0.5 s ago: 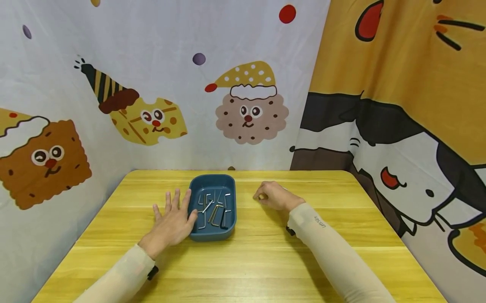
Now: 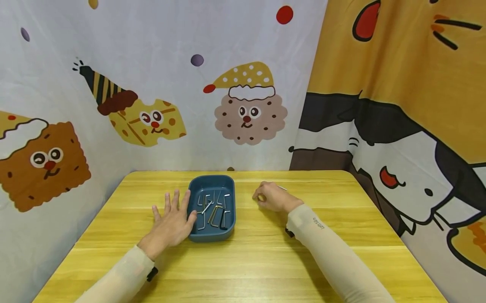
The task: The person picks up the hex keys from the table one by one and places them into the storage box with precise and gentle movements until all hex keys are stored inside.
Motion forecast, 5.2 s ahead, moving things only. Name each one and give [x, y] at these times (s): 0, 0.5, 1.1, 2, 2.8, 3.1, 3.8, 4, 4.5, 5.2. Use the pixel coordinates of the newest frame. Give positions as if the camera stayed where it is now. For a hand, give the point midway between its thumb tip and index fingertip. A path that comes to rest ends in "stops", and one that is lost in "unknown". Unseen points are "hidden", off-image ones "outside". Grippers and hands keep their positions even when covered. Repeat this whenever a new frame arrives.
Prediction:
small silver hex key: [260, 198] [260, 199] [258, 201] [254, 201] [246, 196] [242, 194] [233, 191] [230, 190] [221, 188] [206, 184]
right hand: [257, 201] [257, 203] [257, 206] [252, 203] [245, 198] [241, 196] [232, 193] [229, 191] [220, 190] [204, 187]

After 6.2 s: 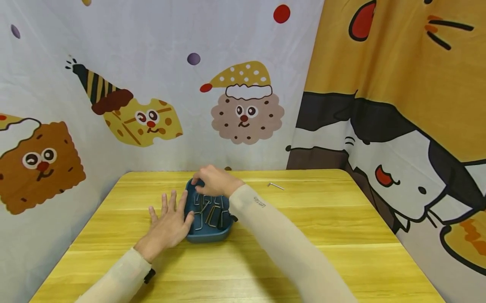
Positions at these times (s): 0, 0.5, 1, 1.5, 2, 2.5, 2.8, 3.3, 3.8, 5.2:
right hand: [194, 188] [206, 189] [222, 194] [236, 194] [257, 193] [268, 192] stops

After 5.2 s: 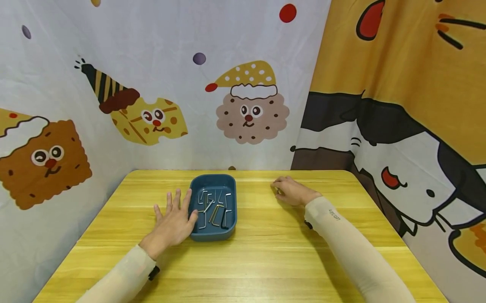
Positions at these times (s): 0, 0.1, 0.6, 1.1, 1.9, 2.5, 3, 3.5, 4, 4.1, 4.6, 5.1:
small silver hex key: [278, 189] [278, 190] [278, 191] [278, 194] [278, 198] [271, 195] [264, 195] [257, 196] [249, 194] [248, 194] [234, 193] [225, 191]
right hand: [275, 191] [275, 192] [275, 193] [276, 194] [275, 198] [268, 194] [261, 194] [253, 194] [246, 192] [244, 192] [230, 193] [220, 191]

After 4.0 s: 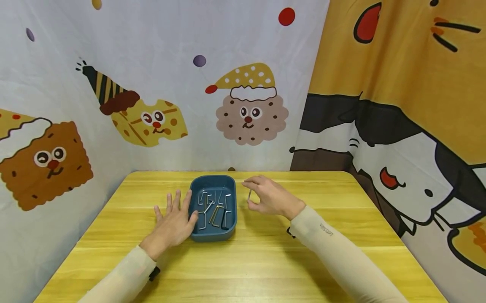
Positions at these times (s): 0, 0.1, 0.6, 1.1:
small silver hex key: [249, 194] [248, 194] [234, 193] [225, 192]
right hand: [245, 193] [243, 193] [230, 193] [220, 191]

